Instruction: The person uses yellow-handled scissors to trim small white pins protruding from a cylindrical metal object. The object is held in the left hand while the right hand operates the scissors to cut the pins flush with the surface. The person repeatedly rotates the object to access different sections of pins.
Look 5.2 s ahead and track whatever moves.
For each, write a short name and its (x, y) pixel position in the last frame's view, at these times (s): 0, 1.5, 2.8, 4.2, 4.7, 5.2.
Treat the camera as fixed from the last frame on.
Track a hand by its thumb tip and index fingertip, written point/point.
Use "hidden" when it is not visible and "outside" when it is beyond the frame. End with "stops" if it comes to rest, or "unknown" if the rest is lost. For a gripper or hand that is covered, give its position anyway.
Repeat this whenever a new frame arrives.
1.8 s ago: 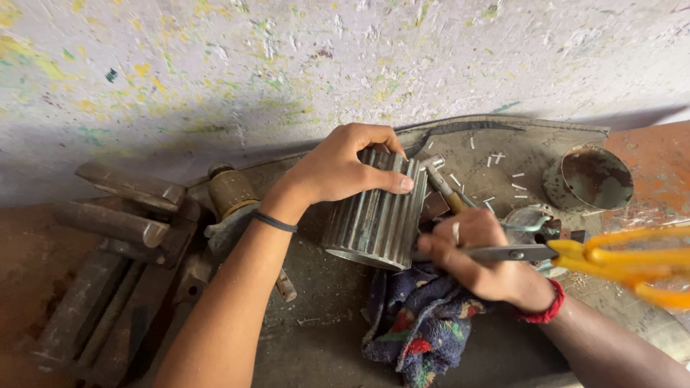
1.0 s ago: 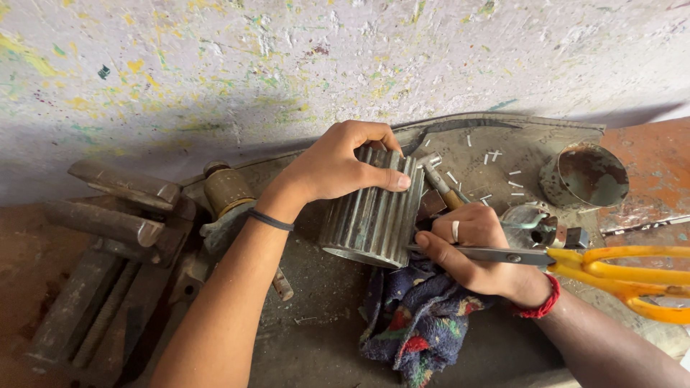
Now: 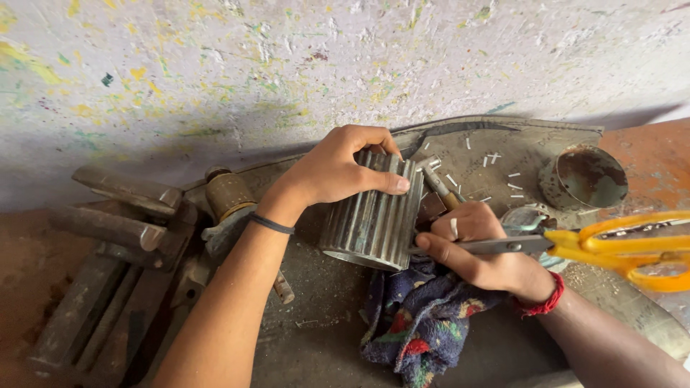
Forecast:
yellow-handled scissors: (561, 244) (567, 227) (565, 215) (559, 219) (557, 211) (561, 223)
right hand: (423, 235)/(470, 246) (435, 194)/(459, 221) (433, 182)/(434, 206) (437, 172)/(443, 201) (428, 201)/(447, 205) (432, 210)/(426, 223)

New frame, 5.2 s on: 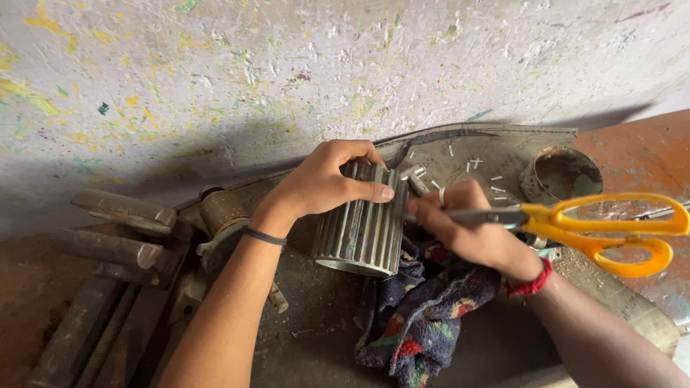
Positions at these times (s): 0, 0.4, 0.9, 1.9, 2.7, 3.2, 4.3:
yellow-handled scissors: (541, 219) (532, 216) (537, 248) (510, 290) (523, 295) (515, 265) (524, 218)
left hand: (392, 198)/(382, 178) (389, 197)/(379, 176) (382, 190)/(370, 173) (380, 162)/(332, 183) (381, 165)/(338, 187) (383, 166)/(336, 186) (378, 153)/(338, 175)
right hand: (419, 213)/(415, 226) (408, 238)/(424, 251) (406, 238)/(416, 247) (395, 236)/(427, 253) (392, 252)/(431, 262) (399, 228)/(410, 250) (399, 222)/(413, 234)

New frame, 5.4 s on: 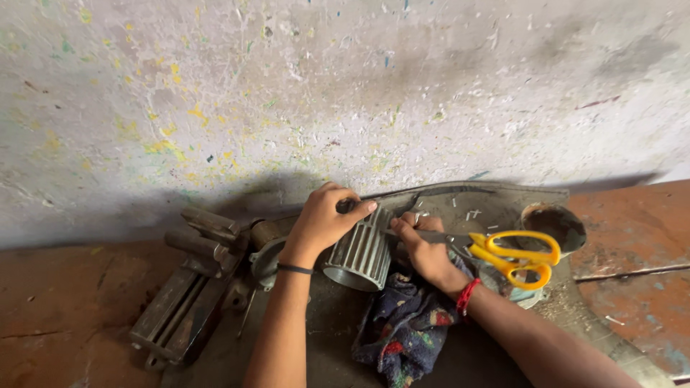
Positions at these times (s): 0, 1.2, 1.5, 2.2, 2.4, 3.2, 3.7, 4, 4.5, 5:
yellow-handled scissors: (480, 245) (472, 241) (467, 243) (420, 294) (429, 289) (430, 308) (465, 268) (474, 262) (468, 265) (468, 281)
left hand: (374, 208)/(356, 205) (370, 203)/(356, 210) (368, 202)/(356, 208) (370, 204)/(353, 213) (371, 207)/(352, 215) (372, 205)/(356, 197) (366, 204)/(356, 191) stops
right hand: (396, 220)/(403, 240) (399, 205)/(397, 225) (398, 201)/(400, 223) (385, 226)/(393, 230) (387, 221)/(397, 229) (388, 225)/(396, 241) (409, 211)/(410, 223) (410, 210)/(409, 232) (405, 213)/(406, 230) (404, 215)/(405, 232)

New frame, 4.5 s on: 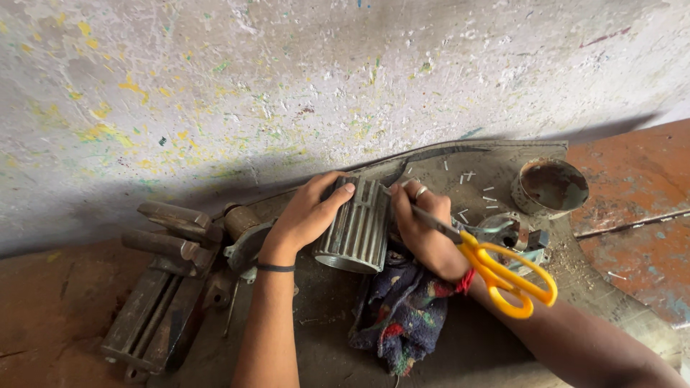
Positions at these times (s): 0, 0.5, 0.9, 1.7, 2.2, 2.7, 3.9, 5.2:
yellow-handled scissors: (469, 246) (469, 263) (470, 240) (470, 245) (472, 260) (469, 268) (436, 181) (410, 169)
dark blue patterned cloth: (399, 305) (399, 305) (399, 305) (399, 305) (399, 305) (399, 305) (399, 305) (398, 282)
left hand: (350, 189)/(342, 174) (351, 188)/(339, 173) (349, 189)/(343, 176) (348, 188)/(341, 176) (351, 186)/(340, 172) (351, 187)/(339, 173) (364, 206)/(348, 182) (365, 207)/(349, 179)
right hand: (397, 194)/(399, 212) (395, 196)/(398, 214) (398, 188)/(402, 210) (395, 189)/(402, 211) (396, 193)/(395, 213) (395, 193)/(400, 210) (484, 196)/(478, 187) (398, 200)/(389, 183)

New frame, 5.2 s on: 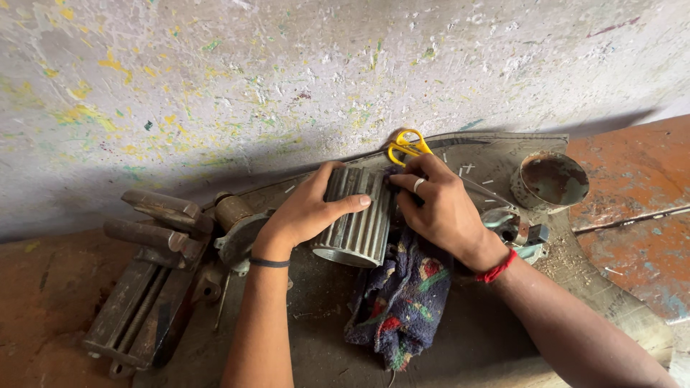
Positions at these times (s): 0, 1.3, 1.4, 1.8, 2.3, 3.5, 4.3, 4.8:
dark blue patterned cloth: (403, 282) (403, 285) (401, 293) (400, 297) (397, 291) (398, 292) (403, 286) (399, 299)
right hand: (400, 195)/(391, 177) (400, 190)/(393, 175) (397, 209)/(389, 196) (401, 243)/(390, 240) (406, 212)/(398, 202) (398, 193)/(394, 175) (409, 185)/(412, 165) (400, 241)/(403, 243)

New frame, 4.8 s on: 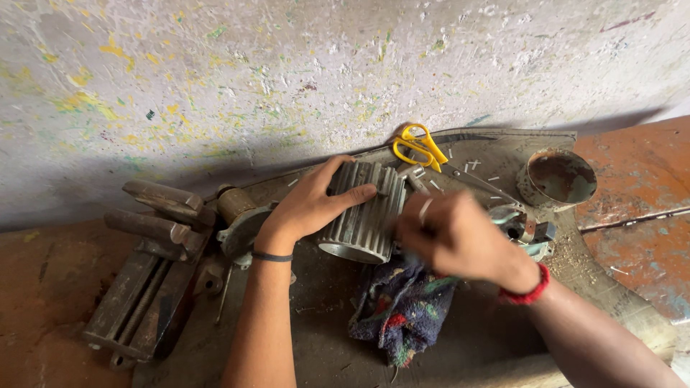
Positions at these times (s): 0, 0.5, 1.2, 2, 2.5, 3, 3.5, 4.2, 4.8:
yellow-handled scissors: (439, 162) (439, 162) (439, 162) (439, 162) (438, 163) (430, 119) (477, 169) (425, 137) (460, 126)
left hand: (373, 193)/(354, 165) (372, 192)/(354, 163) (371, 192)/(350, 161) (372, 192)/(351, 161) (365, 187)/(351, 164) (342, 176)/(344, 161) (356, 171)/(344, 162) (368, 188)/(358, 159) (372, 190)/(358, 159)
right hand: (406, 237)/(409, 239) (408, 276)/(409, 273) (414, 207)/(414, 222) (397, 246)/(390, 238) (473, 181)/(473, 175) (464, 170)/(462, 162) (405, 204)/(402, 200) (388, 195)/(391, 194) (403, 177)/(407, 178)

